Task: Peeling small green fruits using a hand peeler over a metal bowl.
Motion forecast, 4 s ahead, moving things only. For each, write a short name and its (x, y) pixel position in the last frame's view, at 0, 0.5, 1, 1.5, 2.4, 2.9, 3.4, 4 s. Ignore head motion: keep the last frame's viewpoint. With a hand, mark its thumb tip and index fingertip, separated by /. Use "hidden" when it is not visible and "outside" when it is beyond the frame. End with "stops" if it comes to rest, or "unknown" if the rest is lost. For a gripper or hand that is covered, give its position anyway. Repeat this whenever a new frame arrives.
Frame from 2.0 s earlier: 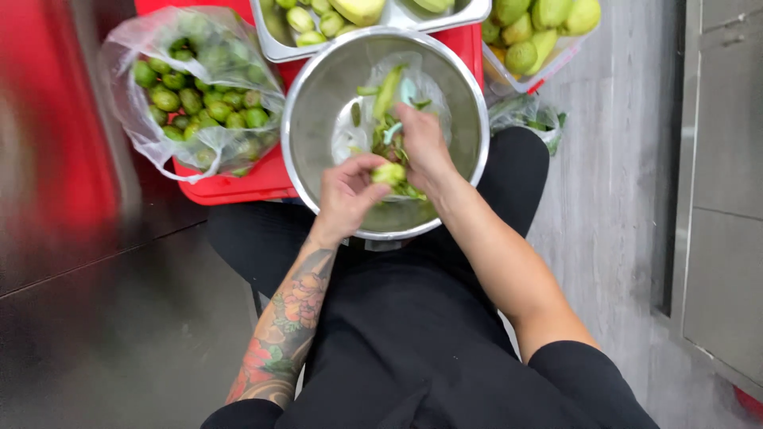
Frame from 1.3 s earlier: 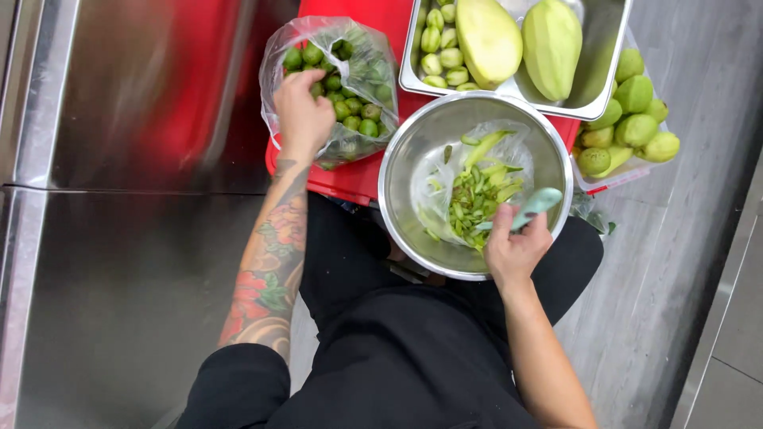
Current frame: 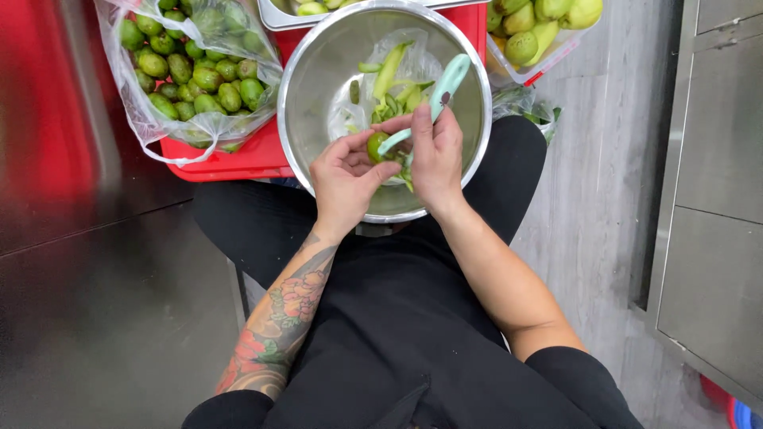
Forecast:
mint green hand peeler: (429, 110) (427, 107) (415, 103) (450, 89) (428, 108) (435, 102) (440, 97) (440, 95)
small green fruit: (380, 147) (396, 161) (394, 159) (376, 150) (386, 152) (381, 148) stops
left hand: (394, 165)/(378, 134) (405, 179)/(396, 140) (387, 171)/(389, 142) (383, 163)/(371, 136) (397, 170)/(379, 141) (387, 165)/(377, 136) stops
right hand: (424, 105)/(406, 116) (430, 97)/(417, 119) (414, 92)/(412, 124) (445, 85)/(429, 98) (425, 105)/(409, 122) (440, 94)/(416, 109) (444, 88)/(423, 101) (444, 89)/(419, 103)

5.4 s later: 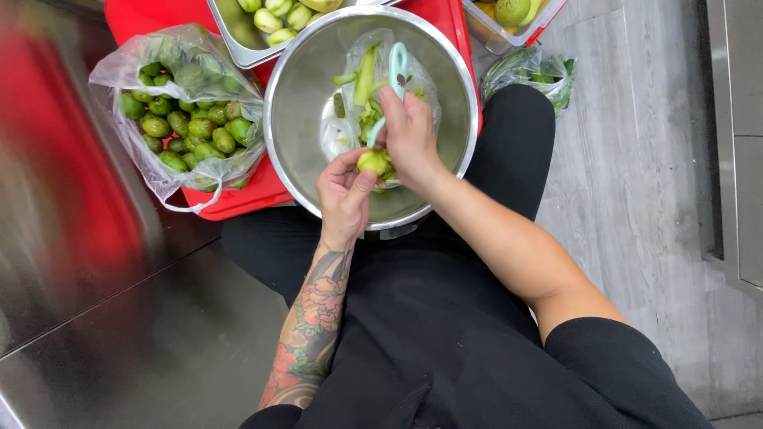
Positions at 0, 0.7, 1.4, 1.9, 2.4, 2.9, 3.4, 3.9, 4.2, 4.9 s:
mint green hand peeler: (391, 93) (405, 97) (404, 91) (410, 91) (399, 90) (398, 91) (381, 131) (395, 122) (419, 102) (430, 81)
small green fruit: hidden hidden hidden hidden hidden hidden hidden hidden (179, 113) (361, 156)
left hand: (371, 173)/(369, 150) (364, 167)/(364, 145) (368, 164)/(359, 140) (381, 167)/(366, 145) (384, 172)/(371, 145) (365, 159)/(370, 141) (238, 39)/(179, 16) (149, 95)/(139, 72) (190, 114)/(166, 95) (371, 150)/(369, 136)
right hand: (386, 91)/(378, 110) (405, 91)/(391, 109) (397, 97)/(388, 106) (406, 86)/(395, 100) (393, 89)/(382, 106) (393, 92)/(386, 112) (365, 142)/(380, 138) (383, 135)/(386, 135) (408, 110)/(405, 124) (414, 88)/(410, 94)

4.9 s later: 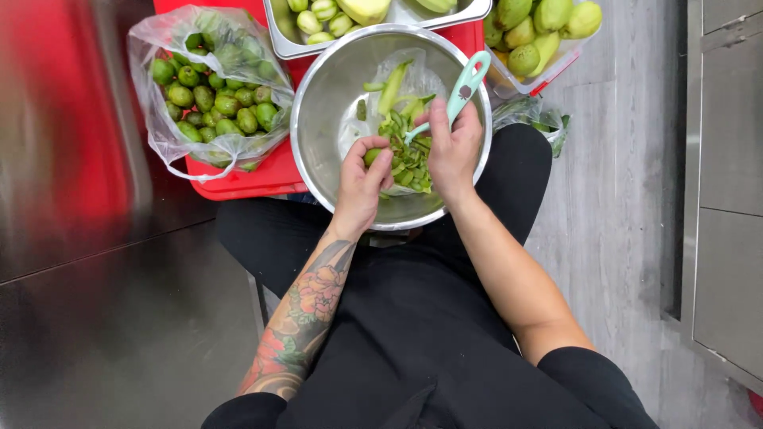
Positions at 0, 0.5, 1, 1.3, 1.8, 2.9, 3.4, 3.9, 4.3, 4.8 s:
mint green hand peeler: (453, 98) (450, 110) (419, 121) (417, 114) (424, 119) (416, 114) (424, 121) (429, 124) (440, 111) (415, 116)
small green fruit: (376, 158) (384, 156) (389, 166) (393, 171) (392, 169) (394, 170) (392, 168) (392, 165) (391, 169) (397, 176)
left hand: (386, 154)/(386, 141) (391, 166)/(389, 143) (400, 180)/(384, 153) (391, 185)/(391, 159) (398, 183)/(386, 154) (391, 184)/(392, 159) (396, 180)/(389, 154) (398, 177)/(388, 152) (395, 179)/(388, 148) (398, 188)/(397, 162)
right hand: (439, 101)/(432, 107) (445, 110)/(432, 116) (410, 122)/(405, 134) (416, 110)/(411, 128) (419, 120)/(411, 137) (409, 110)/(403, 129) (419, 118)/(408, 134) (417, 125)/(409, 139) (436, 106)/(425, 118) (415, 108)/(405, 128)

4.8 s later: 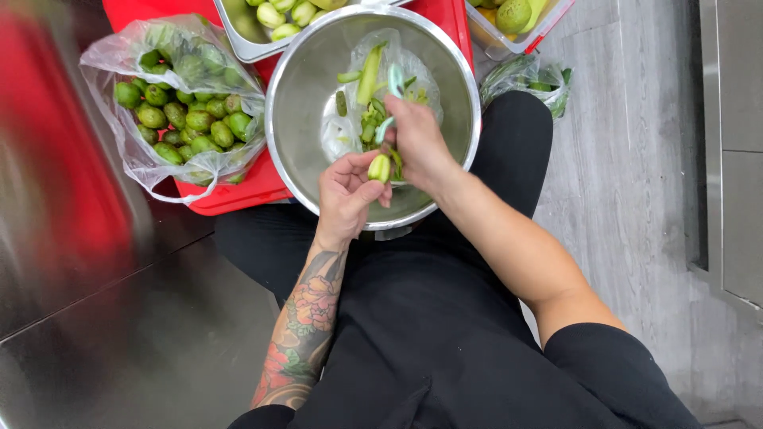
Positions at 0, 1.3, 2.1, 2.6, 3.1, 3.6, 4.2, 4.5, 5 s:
mint green hand peeler: (392, 101) (402, 87) (408, 98) (396, 96) (394, 102) (402, 92) (408, 107) (404, 122) (407, 115)
small green fruit: (379, 168) (376, 163) (360, 157) (378, 168) (381, 168) (377, 157) hidden hidden hidden
left hand: (381, 181)/(379, 154) (375, 171)/(372, 151) (372, 165)/(358, 142) (385, 182)/(376, 159) (392, 184)/(380, 161) (367, 164)/(380, 153) (266, 41)/(247, 31) (188, 116)/(165, 101) (257, 137)/(240, 110)
right hand: (391, 94)/(384, 116) (392, 91)/(389, 111) (399, 105)/(391, 110) (391, 97)/(395, 120) (384, 107)/(383, 126) (399, 93)/(392, 115) (392, 118)/(392, 122) (388, 133)/(391, 128) (395, 123)/(396, 132)

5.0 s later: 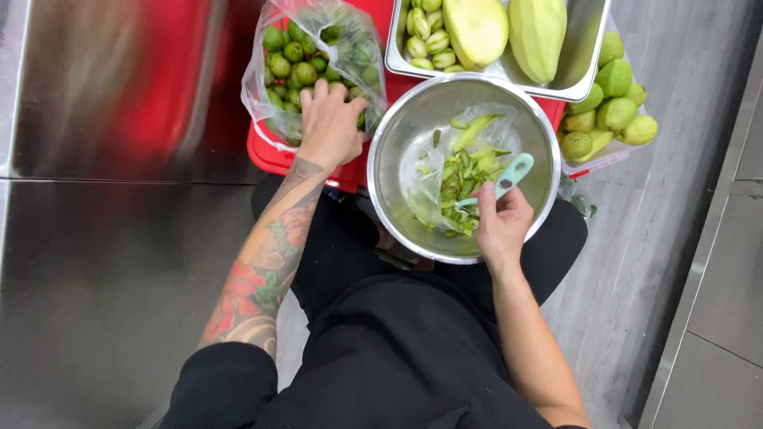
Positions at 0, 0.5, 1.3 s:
mint green hand peeler: (498, 185) (527, 174) (503, 176)
small green fruit: (360, 119) (446, 185) (467, 210)
left hand: (362, 136)/(364, 109) (452, 203)/(454, 164) (472, 230)/(466, 194)
right hand: (486, 186)/(479, 193) (521, 174)/(505, 177) (502, 176)/(483, 187)

